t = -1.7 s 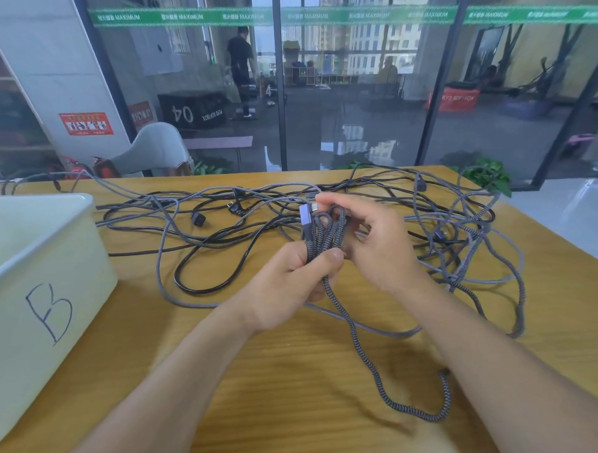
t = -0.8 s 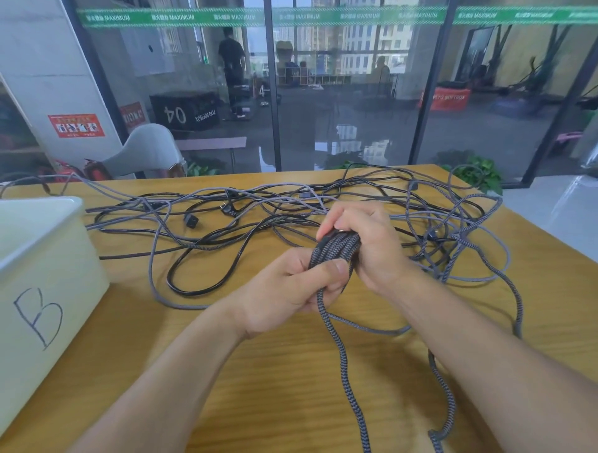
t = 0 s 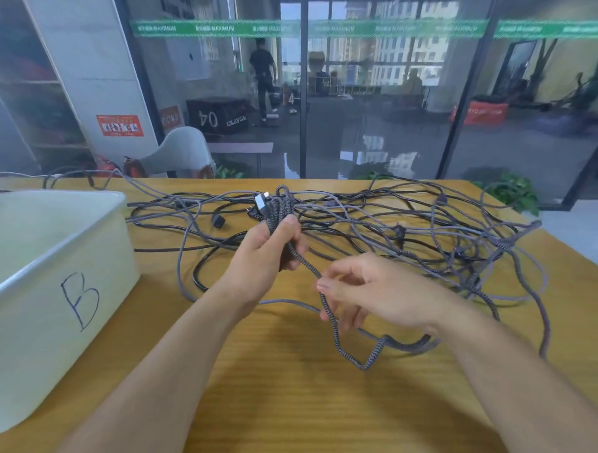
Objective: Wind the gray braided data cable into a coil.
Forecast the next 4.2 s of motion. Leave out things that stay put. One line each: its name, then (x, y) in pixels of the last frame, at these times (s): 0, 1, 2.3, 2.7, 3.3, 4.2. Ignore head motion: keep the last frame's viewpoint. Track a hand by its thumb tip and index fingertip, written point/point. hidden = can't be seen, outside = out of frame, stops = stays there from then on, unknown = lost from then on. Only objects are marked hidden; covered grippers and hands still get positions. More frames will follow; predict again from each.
gray braided data cable: (280, 215) (290, 217) (347, 252) (348, 268) (353, 270) (321, 233)
left hand: (292, 219)/(298, 243) (290, 204)/(289, 231) (346, 249)/(328, 276) (351, 267)/(326, 291) (359, 282)/(335, 304) (329, 246)/(310, 272)
right hand: (318, 280)/(321, 301) (309, 334)/(311, 363) (352, 265)/(379, 257) (382, 262)/(379, 266) (355, 231)/(398, 242) (379, 206)/(374, 238)

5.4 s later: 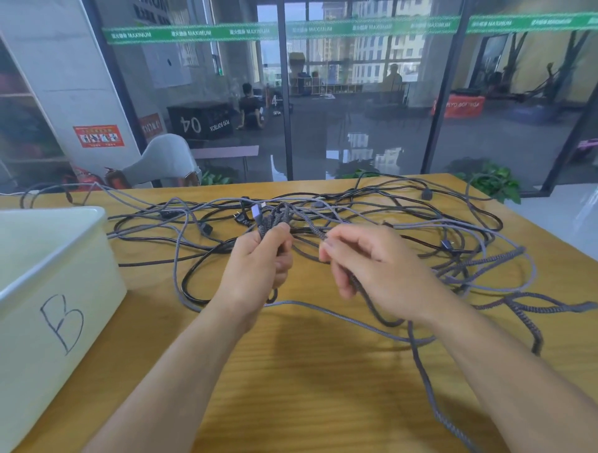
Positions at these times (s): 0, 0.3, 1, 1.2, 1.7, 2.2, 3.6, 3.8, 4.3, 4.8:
gray braided data cable: (274, 224) (273, 227) (282, 223) (292, 226) (295, 234) (326, 255) (248, 217) (261, 218) (278, 217) (290, 223)
left hand: (286, 229)/(285, 254) (282, 222)/(283, 253) (294, 220)/(297, 240) (293, 220)/(289, 242) (277, 215)/(270, 242) (320, 244)/(306, 268) (269, 199)/(258, 235) (277, 207)/(285, 226) (277, 200)/(285, 231) (266, 194)/(289, 254)
right hand: (331, 241)/(328, 266) (315, 266)/(299, 287) (280, 299)/(314, 359) (283, 301)/(325, 345) (380, 286)/(396, 304) (373, 212)/(403, 237) (294, 266)/(292, 295) (278, 285)/(283, 338) (306, 300)/(328, 308) (346, 299)/(379, 318)

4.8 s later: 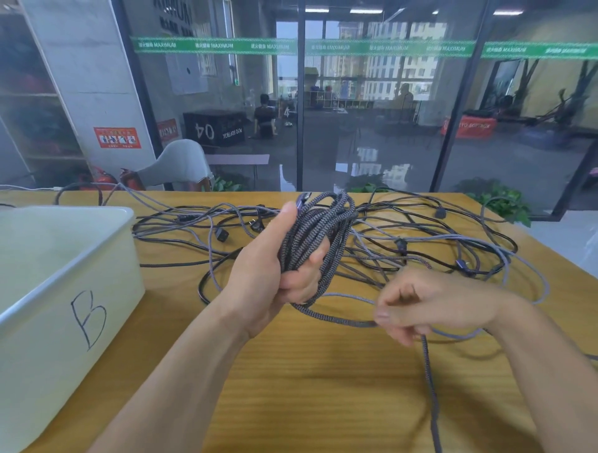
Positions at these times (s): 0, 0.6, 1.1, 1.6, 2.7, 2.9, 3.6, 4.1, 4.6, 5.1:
gray braided data cable: (316, 234) (363, 274) (338, 253) (301, 235) (339, 253) (345, 260) (366, 273) (360, 265) (339, 251) (309, 233)
left hand: (296, 205)/(316, 264) (359, 266)/(345, 315) (346, 257)/(326, 298) (295, 217)/(311, 262) (333, 230)/(336, 279) (343, 233)/(339, 286) (357, 253)/(353, 306) (359, 259)/(346, 306) (345, 258)/(328, 295) (322, 235)/(312, 273)
right hand: (367, 312)/(397, 333) (386, 246)/(413, 264) (382, 233)/(366, 255) (309, 302)/(300, 339) (337, 314)/(373, 340) (364, 308)/(393, 327) (363, 282)/(395, 289) (387, 247)/(435, 263) (380, 227)/(373, 256) (353, 244)/(327, 260)

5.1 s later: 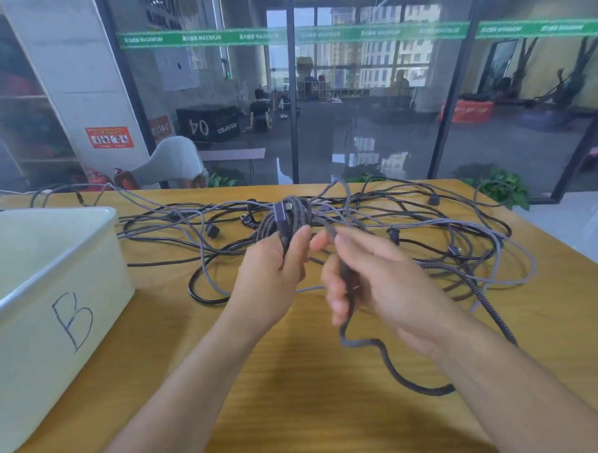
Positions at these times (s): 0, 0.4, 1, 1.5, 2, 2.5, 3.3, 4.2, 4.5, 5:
gray braided data cable: (292, 226) (305, 237) (284, 238) (258, 230) (273, 230) (256, 231) (268, 237) (270, 237) (263, 237) (274, 236)
left hand: (306, 227)/(297, 266) (326, 241)/(313, 276) (273, 209)/(302, 245) (260, 202)/(275, 232) (266, 205)/(283, 236) (262, 211)/(276, 243) (267, 210)/(281, 240) (267, 209)/(283, 240) (260, 210)/(275, 238) (268, 209)/(284, 239)
right hand: (336, 235)/(311, 253) (342, 229)/(322, 250) (290, 285)/(287, 330) (294, 287)/(306, 329) (315, 261)/(323, 274) (312, 284)/(303, 304) (337, 297)/(322, 306) (324, 277)/(335, 300) (324, 281)/(335, 290) (315, 270)/(313, 280)

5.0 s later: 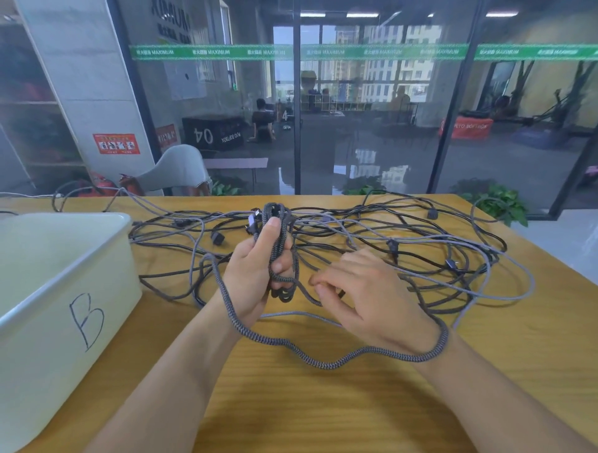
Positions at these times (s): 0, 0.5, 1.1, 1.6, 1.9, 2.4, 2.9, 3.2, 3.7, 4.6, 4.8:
gray braided data cable: (279, 245) (281, 247) (278, 240) (304, 249) (294, 251) (292, 252) (286, 247) (279, 241) (278, 241) (300, 251) (311, 255)
left hand: (275, 219)/(289, 248) (278, 219)/(294, 249) (262, 208)/(279, 239) (286, 217)/(296, 255) (281, 218)/(289, 254) (284, 223)/(292, 261) (268, 216)/(285, 254) (255, 209)/(273, 246) (253, 209)/(271, 243) (282, 217)/(295, 258) (293, 223)/(304, 267)
right hand: (317, 278)/(316, 288) (322, 269)/(319, 269) (296, 301)/(297, 301) (339, 316)/(351, 342) (342, 318)/(321, 290) (490, 205)/(453, 202) (345, 268)/(337, 283) (344, 275)/(355, 300) (343, 288)/(357, 289) (355, 326)/(357, 332) (350, 296)/(390, 300)

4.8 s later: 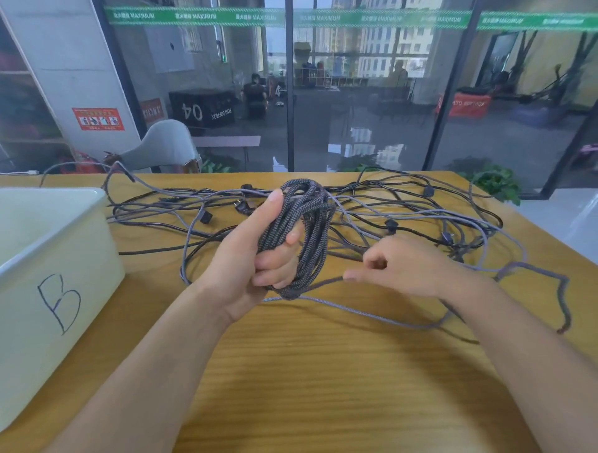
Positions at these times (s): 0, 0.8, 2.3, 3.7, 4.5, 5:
gray braided data cable: (301, 232) (325, 249) (301, 235) (274, 218) (225, 212) (250, 220)
left hand: (281, 196)/(293, 244) (319, 224)/(317, 275) (316, 227)/(302, 272) (292, 212)/(275, 251) (240, 203)/(240, 219) (270, 215)/(261, 244)
right hand: (342, 275)/(384, 278) (352, 234)/(379, 242) (309, 280)/(321, 282) (303, 261)/(291, 284) (307, 307)/(313, 291) (363, 222)/(353, 245)

